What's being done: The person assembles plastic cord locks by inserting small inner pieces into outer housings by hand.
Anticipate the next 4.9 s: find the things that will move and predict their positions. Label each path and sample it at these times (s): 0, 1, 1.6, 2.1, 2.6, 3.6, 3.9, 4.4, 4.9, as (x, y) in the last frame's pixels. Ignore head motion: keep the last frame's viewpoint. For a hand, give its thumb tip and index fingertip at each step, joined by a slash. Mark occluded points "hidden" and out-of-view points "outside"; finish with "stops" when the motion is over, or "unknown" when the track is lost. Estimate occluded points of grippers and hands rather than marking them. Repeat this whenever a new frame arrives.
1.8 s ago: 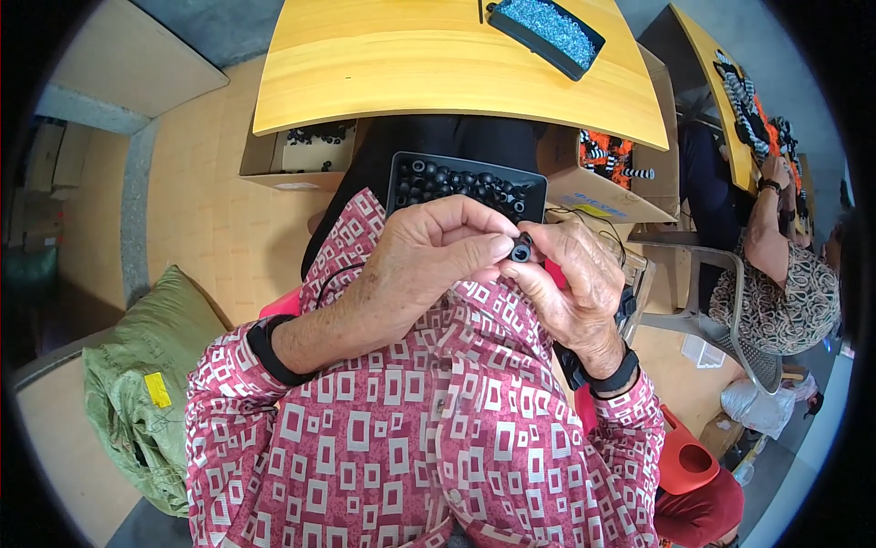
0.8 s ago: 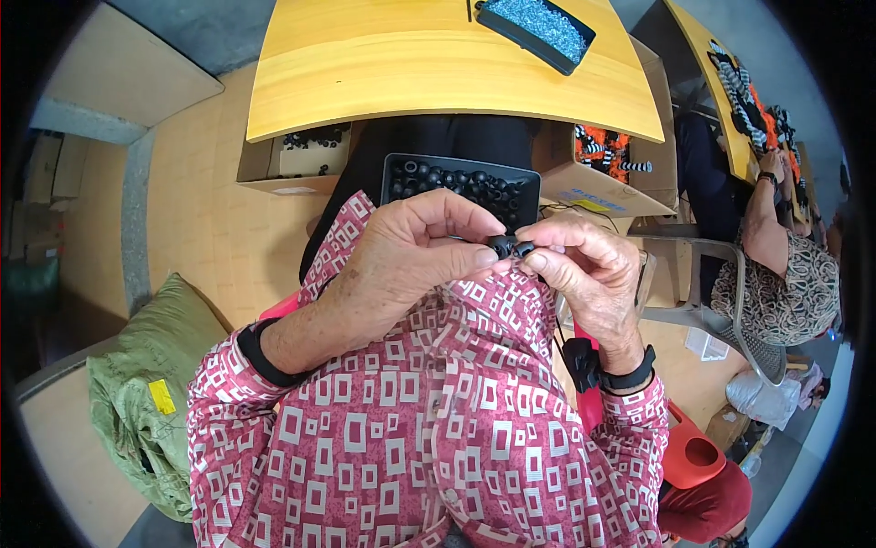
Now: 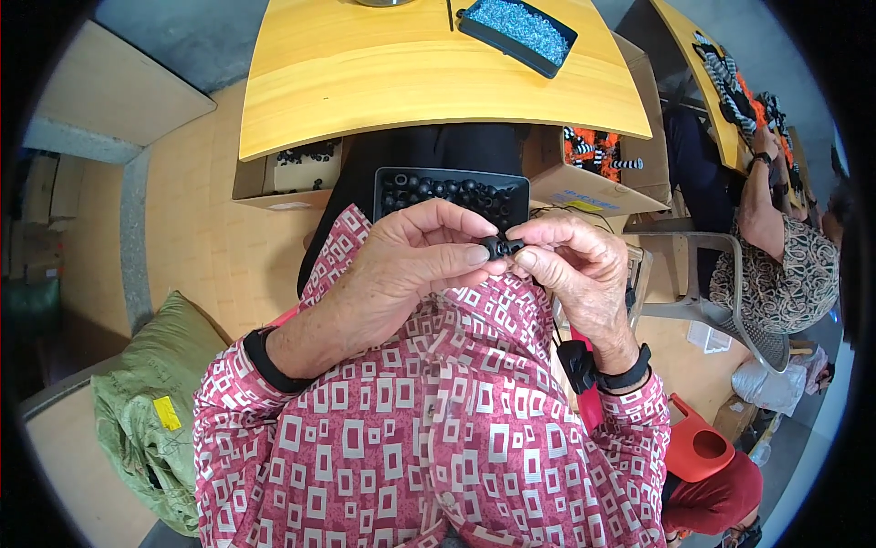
round black cord lock housing: (491, 248) (486, 246) (490, 307) (489, 285) (497, 263) (501, 263) (498, 262) stops
small black cord lock plunger: (513, 247) (497, 246) (495, 314) (516, 288) (520, 267) (517, 253) (513, 256) hidden hidden
left hand: (478, 252)/(486, 229) (477, 249)/(477, 232) (478, 301)/(486, 247) (478, 297)/(494, 267) (490, 279)/(499, 253) (490, 278)/(496, 253) (489, 276)/(494, 255) (484, 264)/(483, 246) (488, 257)/(496, 240)
right hand: (520, 259)/(515, 237) (498, 266)/(502, 232) (494, 332)/(475, 288) (510, 312)/(507, 278) (527, 282)/(528, 263) (526, 268)/(526, 245) (526, 269)/(524, 249) (495, 282)/(499, 237) (494, 273)/(503, 239)

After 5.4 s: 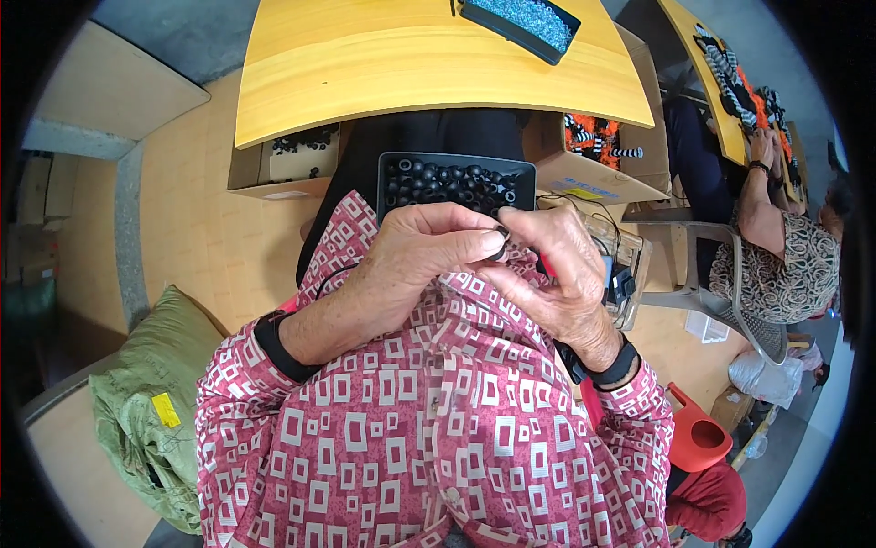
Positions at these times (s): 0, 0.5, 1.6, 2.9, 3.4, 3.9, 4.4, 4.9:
round black cord lock housing: (498, 245) (512, 247) (500, 261) (508, 273) (500, 282) (493, 275) stops
small black cord lock plunger: hidden (524, 237) (508, 256) (514, 260) (509, 262) stops
left hand: (490, 238)/(500, 236) (491, 230)/(506, 233) (495, 279)/(497, 266) (503, 310)/(517, 221) (499, 296)/(509, 246) (484, 285)/(490, 276) (480, 280)/(479, 260) (483, 275)/(489, 260)
right hand: (489, 269)/(506, 221) (502, 263)/(517, 218) (516, 276)/(515, 253) (500, 283)/(516, 247) (495, 298)/(510, 260) (503, 292)/(505, 262) (507, 277)/(514, 265) (515, 280)/(511, 262)

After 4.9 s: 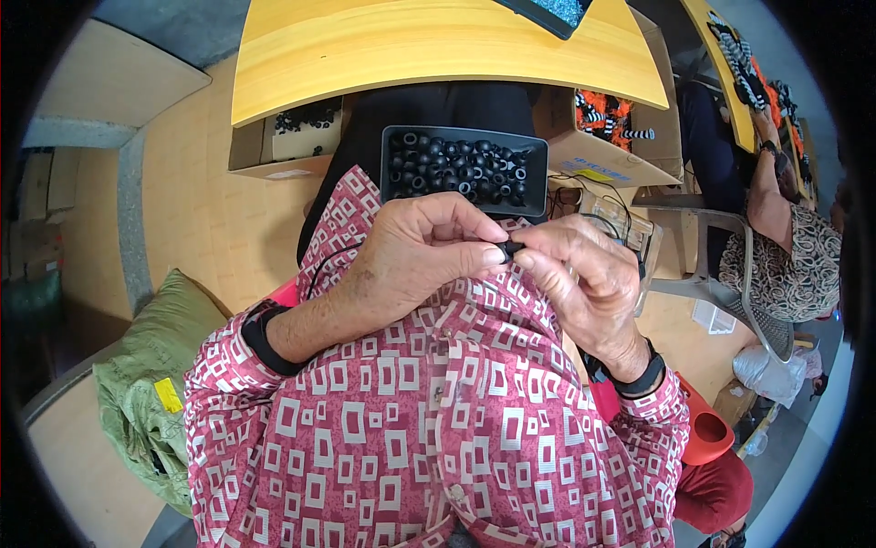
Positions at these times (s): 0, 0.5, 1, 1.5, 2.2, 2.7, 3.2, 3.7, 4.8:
round black cord lock housing: (502, 251) (506, 249) (505, 247) (504, 245) (499, 242) (499, 243) (501, 249) (508, 253) (504, 275)
left hand: (491, 256)/(498, 240) (492, 263)/(499, 236) (490, 258)/(499, 233) (491, 256)/(499, 232) (492, 254)/(496, 228) (493, 255)/(496, 238) (489, 250)/(493, 236) (493, 249)/(503, 211) (502, 261)/(511, 215)
right hand: (525, 262)/(522, 243) (533, 245)/(520, 231) (533, 248)/(524, 234) (530, 253)/(525, 238) (520, 256)/(525, 239) (522, 260)/(527, 237) (504, 269)/(510, 228) (506, 264)/(522, 228) (506, 279)/(518, 248)

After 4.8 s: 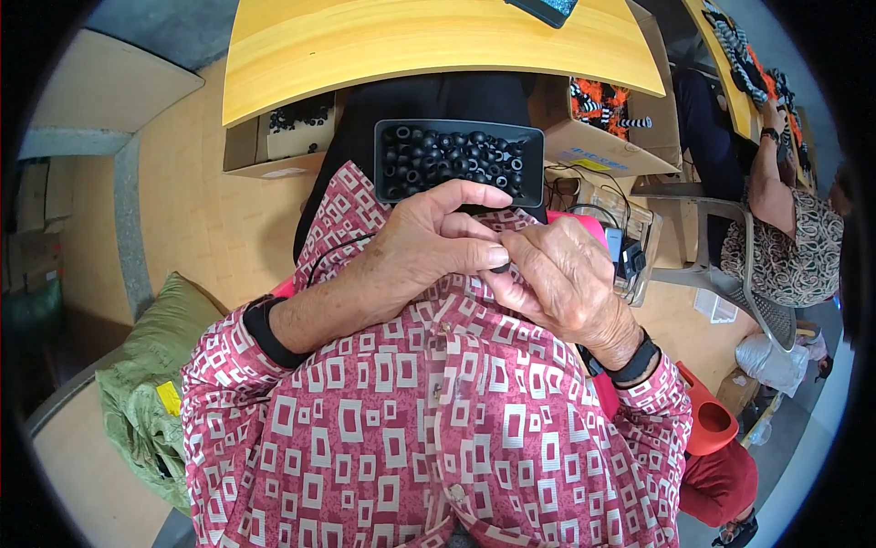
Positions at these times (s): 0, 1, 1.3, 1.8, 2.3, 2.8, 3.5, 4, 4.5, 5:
round black cord lock housing: (500, 264) (504, 258) (500, 269) (507, 251) (523, 223) (536, 197) (484, 193) (448, 191) (444, 182) (446, 177)
small black cord lock plunger: hidden hidden hidden hidden (550, 213) (559, 191) (550, 176) (535, 180) (530, 172) (527, 180)
left hand: (496, 250)/(505, 204) (495, 269)/(500, 191) (495, 282)/(503, 197) (500, 258)/(509, 181) (514, 227)/(526, 171) (521, 202)/(535, 189) (521, 179)/(530, 163) (509, 177)/(513, 169) (498, 170)/(501, 160) (508, 184)/(510, 175)
right hand: (502, 269)/(512, 237) (504, 271)/(517, 239) (501, 282)/(515, 257) (510, 271)/(514, 225) (551, 220)/(552, 205) (565, 213)/(572, 177) (549, 196)/(560, 169) (534, 198)/(545, 179) (532, 185)/(542, 171) (543, 180)/(536, 169)

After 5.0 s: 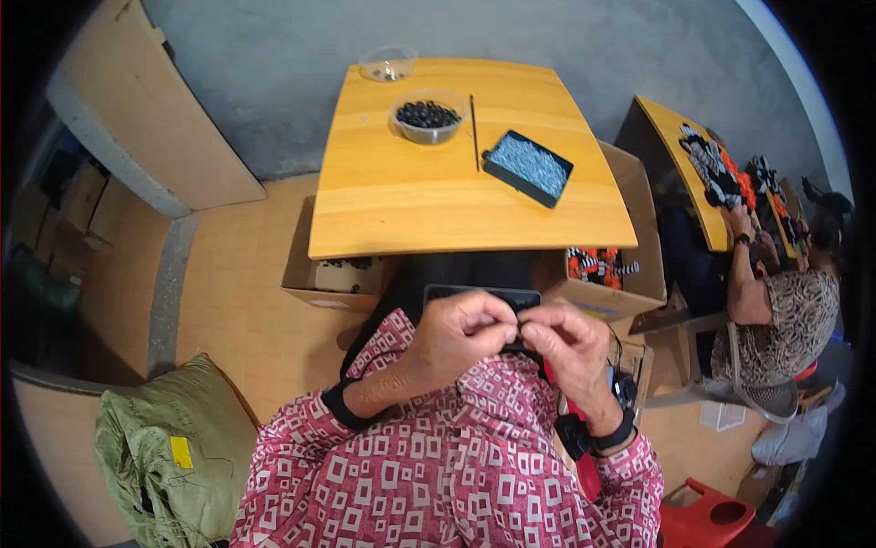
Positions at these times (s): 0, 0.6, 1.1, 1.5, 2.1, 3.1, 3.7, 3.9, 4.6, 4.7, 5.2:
small black cord lock plunger: (520, 330) (529, 311) (528, 314) (533, 318) (534, 313) (517, 279) (506, 245) (505, 239) (514, 225) (513, 226) (517, 204)
left hand: (509, 333)/(510, 327) (510, 314)/(511, 305) (510, 317)/(510, 312) (516, 320)/(517, 313) (515, 314)/(518, 306) (496, 281)/(500, 276) (493, 251)/(491, 248) (489, 247)/(489, 242) (504, 228)/(503, 224) (503, 227)/(502, 223) (492, 210)/(491, 201)
right hand: (530, 330)/(526, 323) (536, 319)/(530, 299) (531, 322)/(528, 308) (539, 321)/(535, 312) (550, 309)/(542, 302) (527, 290)/(526, 274) (515, 249)/(511, 256) (512, 242)/(507, 247) (521, 224)/(518, 226) (520, 223)/(518, 226) (524, 202)/(521, 205)

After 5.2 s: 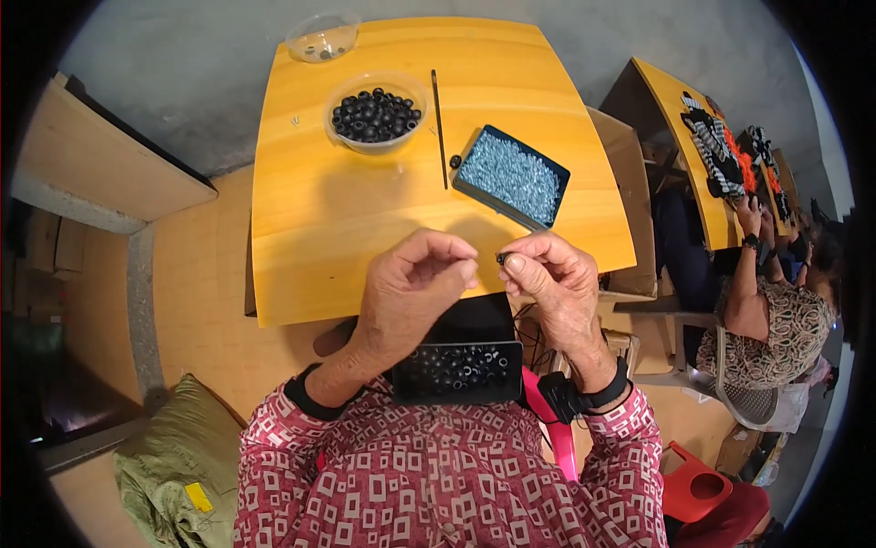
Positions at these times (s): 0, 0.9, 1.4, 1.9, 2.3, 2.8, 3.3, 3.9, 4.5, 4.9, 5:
small black cord lock plunger: (502, 258) (478, 250) (424, 245) (423, 263) (419, 263) (415, 263) (405, 259) (409, 226) (407, 237) stops
left hand: (470, 267)/(468, 253) (469, 255)/(468, 250) (425, 256)/(430, 244) (420, 268)/(423, 262) (419, 277)/(422, 270) (411, 271)/(412, 260) (402, 265)/(402, 253) (411, 236)/(411, 217) (410, 250)/(410, 230) stops
right hand: (512, 257)/(507, 256) (487, 261)/(487, 245) outside (342, 27)/(346, 27) (354, 11)/(357, 6) (554, 114)/(553, 109) (512, 160)/(507, 145) (509, 163)/(503, 148) (457, 123)/(453, 113) (409, 133)/(399, 118) (407, 134)/(396, 122)

